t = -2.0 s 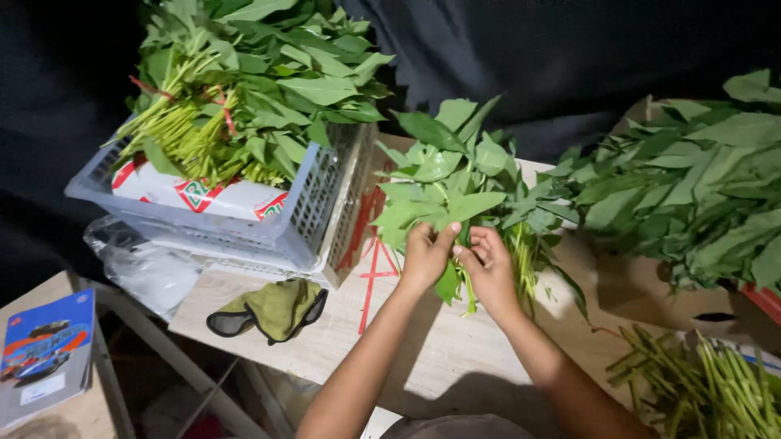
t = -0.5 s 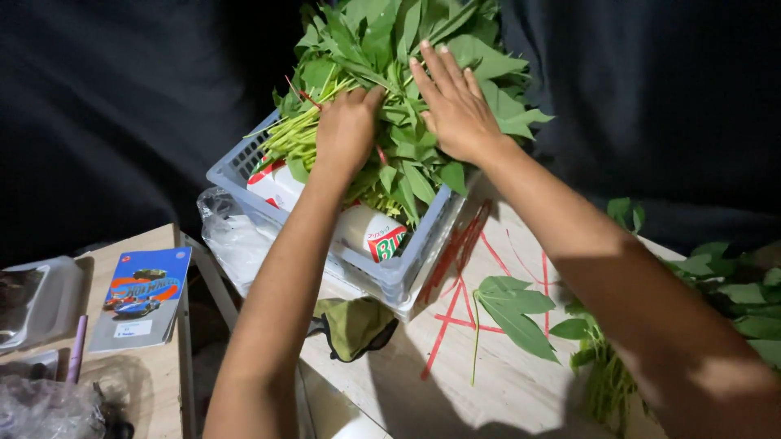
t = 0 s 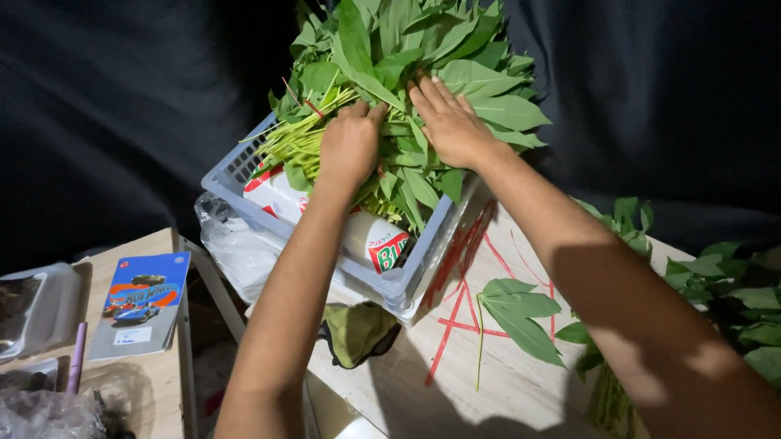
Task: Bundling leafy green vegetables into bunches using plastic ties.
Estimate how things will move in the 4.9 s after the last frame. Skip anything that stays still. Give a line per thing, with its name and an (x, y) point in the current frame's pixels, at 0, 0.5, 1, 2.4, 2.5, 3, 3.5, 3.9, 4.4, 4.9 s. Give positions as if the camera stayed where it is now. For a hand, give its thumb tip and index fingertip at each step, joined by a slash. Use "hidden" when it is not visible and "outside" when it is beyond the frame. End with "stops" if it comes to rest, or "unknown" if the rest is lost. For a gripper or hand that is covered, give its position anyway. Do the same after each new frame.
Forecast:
tied bundle of green leaves: (390, 91) (391, 93) (390, 109) (382, 117) stops
loose bunch of long-stemmed leaves: (512, 311) (512, 311) (512, 311) (487, 365) (471, 376) (456, 385) (465, 389) (471, 397) (455, 382) (444, 375)
thin curved red plastic tie: (522, 259) (522, 259) (522, 259) (522, 259) (522, 259) (522, 259) (522, 259) (522, 259) (531, 282) (536, 410)
red plastic tie: (552, 305) (552, 305) (552, 305) (552, 305) (552, 305) (548, 293) (544, 288) (501, 273) stops
left hand: (363, 130)/(381, 104) (376, 119)/(376, 110) (375, 132)/(383, 103) (474, 312)/(480, 324) (468, 310)/(475, 325) (464, 324)/(472, 336) (476, 326)/(479, 338) (492, 330)/(495, 343) (460, 323)/(466, 332) (457, 317)/(463, 326)
right hand: (431, 129)/(411, 88) (444, 136)/(428, 92) (513, 267)/(506, 265) (563, 393)/(556, 389) (564, 371)/(558, 365) (538, 298)/(535, 288) (538, 284)/(541, 278) (504, 291)/(504, 293) (522, 288)/(520, 286) (545, 404)/(542, 409)

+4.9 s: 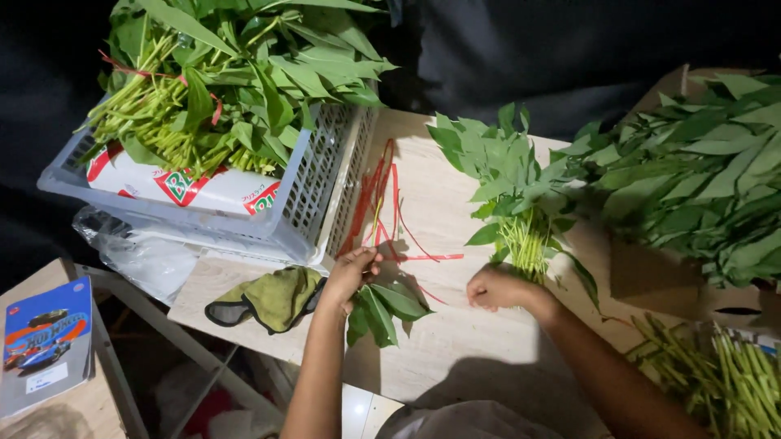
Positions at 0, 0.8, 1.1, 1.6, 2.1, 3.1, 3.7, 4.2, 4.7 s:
loose bunch of long-stemmed leaves: (378, 305) (372, 326) (372, 327) (372, 325) (365, 313) (398, 282) (414, 273) (485, 263) (500, 243)
thin curved red plastic tie: (430, 294) (430, 294) (430, 294) (430, 294) (442, 296) (460, 309) (492, 331) stops
red plastic tie: (425, 257) (410, 242) (430, 175) (412, 200) stops
thick green stalk: hidden hidden hidden hidden hidden hidden (530, 263) (546, 220) (536, 207)
left hand: (375, 249)/(383, 256) (366, 268)/(374, 277) (368, 268)/(375, 276) (368, 266)/(375, 274) (360, 252)/(369, 260) (394, 229)/(403, 230) (412, 227)/(422, 228) (497, 238)/(499, 235) (524, 235)/(511, 238)
right hand: (476, 303)/(475, 308) (438, 253)/(443, 251) (442, 198)/(436, 197) (432, 227)/(428, 226) (476, 281)/(473, 281) (474, 309)/(464, 305) (518, 276)/(528, 277) (540, 238)/(551, 236) (536, 226)/(536, 222)

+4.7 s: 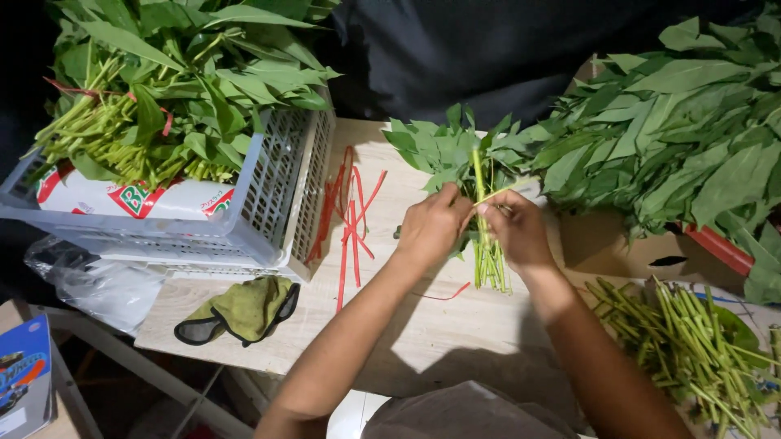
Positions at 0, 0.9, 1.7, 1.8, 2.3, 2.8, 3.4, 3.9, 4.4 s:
loose bunch of long-stemmed leaves: (451, 226) (481, 235) (458, 249) (456, 242) (468, 238) (459, 224) (455, 224) (428, 159) (433, 131)
thick green stalk: (480, 189) (502, 169) (499, 179) (501, 179) (502, 184) (505, 189) (489, 188) (551, 245) (674, 333)
left hand: (472, 216)/(461, 221) (489, 220)/(485, 219) (476, 199)/(494, 171) (481, 206)/(498, 174) (486, 211)/(493, 199) (456, 168)/(460, 162) (482, 170)/(472, 175) (402, 70)/(420, 70) (353, 34)/(367, 33)
right hand: (482, 207)/(482, 204) (504, 176)/(497, 171) (501, 192)/(496, 188) (500, 195)/(496, 190) (500, 193)/(492, 188) (508, 199)/(497, 195) (487, 201)/(480, 192) (550, 263)/(551, 248) (670, 356)/(681, 336)

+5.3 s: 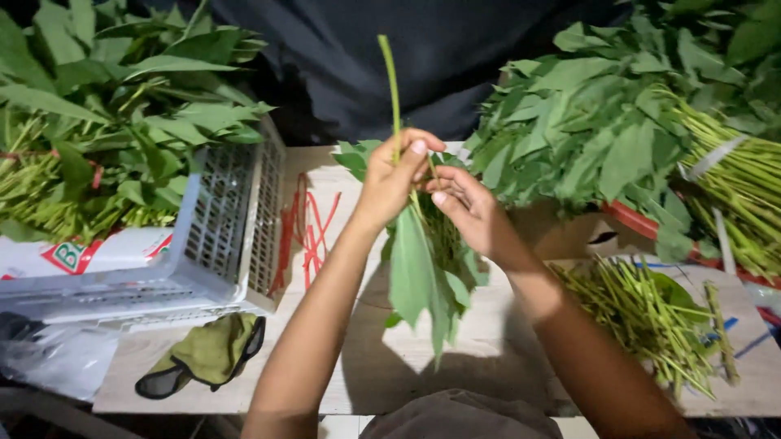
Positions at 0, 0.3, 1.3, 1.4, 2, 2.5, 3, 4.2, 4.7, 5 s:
loose bunch of long-stemmed leaves: (421, 244) (430, 237) (449, 216) (459, 215) (421, 244) (439, 249) (451, 250) (532, 211) (479, 200) (451, 193)
thick green stalk: hidden hidden hidden hidden hidden hidden hidden (437, 250) (401, 137) (421, 139)
left hand: (424, 143)/(441, 142) (421, 139)/(436, 135) (378, 156)/(393, 184) (346, 151)/(367, 174) (395, 134)/(413, 115) (386, 134)/(402, 112) (441, 161)/(448, 117) (439, 253)/(453, 242) (400, 135)/(400, 124) (416, 148)/(412, 134)
right hand: (434, 196)/(428, 170) (421, 190)/(418, 189) (468, 147)/(455, 152) (482, 141)/(470, 146) (413, 187)/(403, 186) (418, 189)/(403, 194) (434, 175)/(437, 192) (556, 130)/(547, 157) (451, 155)/(446, 141) (426, 147)/(426, 137)

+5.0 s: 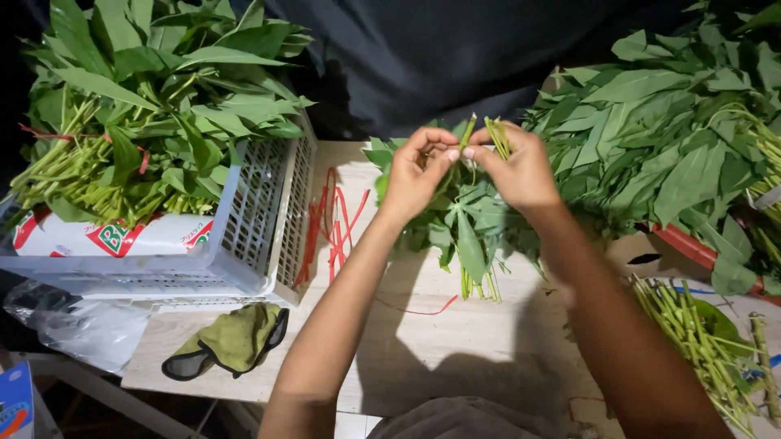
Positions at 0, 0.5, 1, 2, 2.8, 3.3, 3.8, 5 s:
loose bunch of long-stemmed leaves: (491, 201) (496, 202) (500, 201) (493, 223) (509, 228) (507, 227) (503, 226) (524, 240)
thick green stalk: (464, 144) (469, 149) (470, 160) (476, 120) (491, 138) (483, 135) (498, 131) (478, 158)
left hand: (458, 152)/(456, 137) (465, 158)/(464, 148) (460, 165)/(468, 156) (461, 176)/(453, 160) (473, 179)/(480, 174) (475, 167)/(483, 165) (478, 172)/(493, 168) (478, 182)/(478, 185)
right hand: (468, 152)/(469, 142) (475, 153)/(477, 163) (482, 174)/(488, 183) (468, 154)/(466, 154) (478, 180)/(480, 181) (481, 162)/(483, 169) (503, 147)/(496, 155) (488, 175)/(492, 191)

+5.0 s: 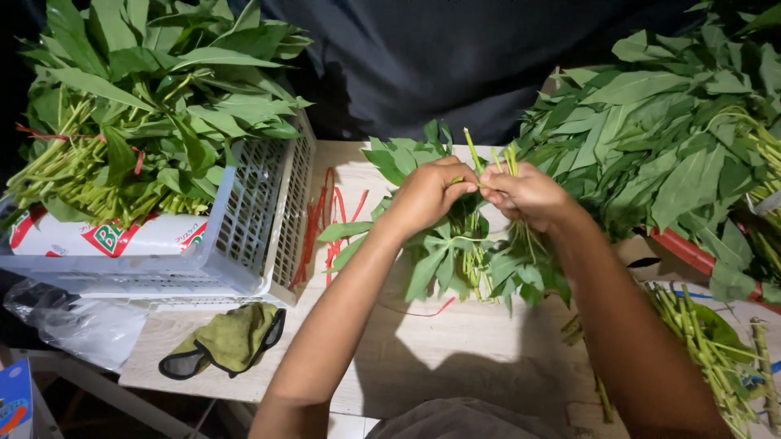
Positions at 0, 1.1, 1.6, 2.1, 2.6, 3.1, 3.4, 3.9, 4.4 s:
loose bunch of long-stemmed leaves: (522, 244) (554, 355) (567, 348) (536, 252) (474, 235) (472, 235) (473, 246) (467, 257) (480, 236)
thick green stalk: (476, 161) (654, 331) hidden hidden hidden hidden hidden hidden hidden
left hand: (476, 186)/(476, 188) (359, 115)/(377, 112) (375, 107)/(393, 102) (472, 169)/(492, 143) (483, 187)/(479, 170) (487, 183)/(483, 165) (456, 179)/(471, 164) (495, 203)/(516, 178) (508, 254)/(492, 171)
right hand: (487, 178)/(490, 194) (668, 324)/(654, 325) (689, 325)/(676, 314) (547, 202)/(526, 183) (488, 182)/(474, 150) (494, 170)/(479, 152) (484, 182)/(468, 175) (476, 177)/(463, 180) (504, 158)/(491, 163)

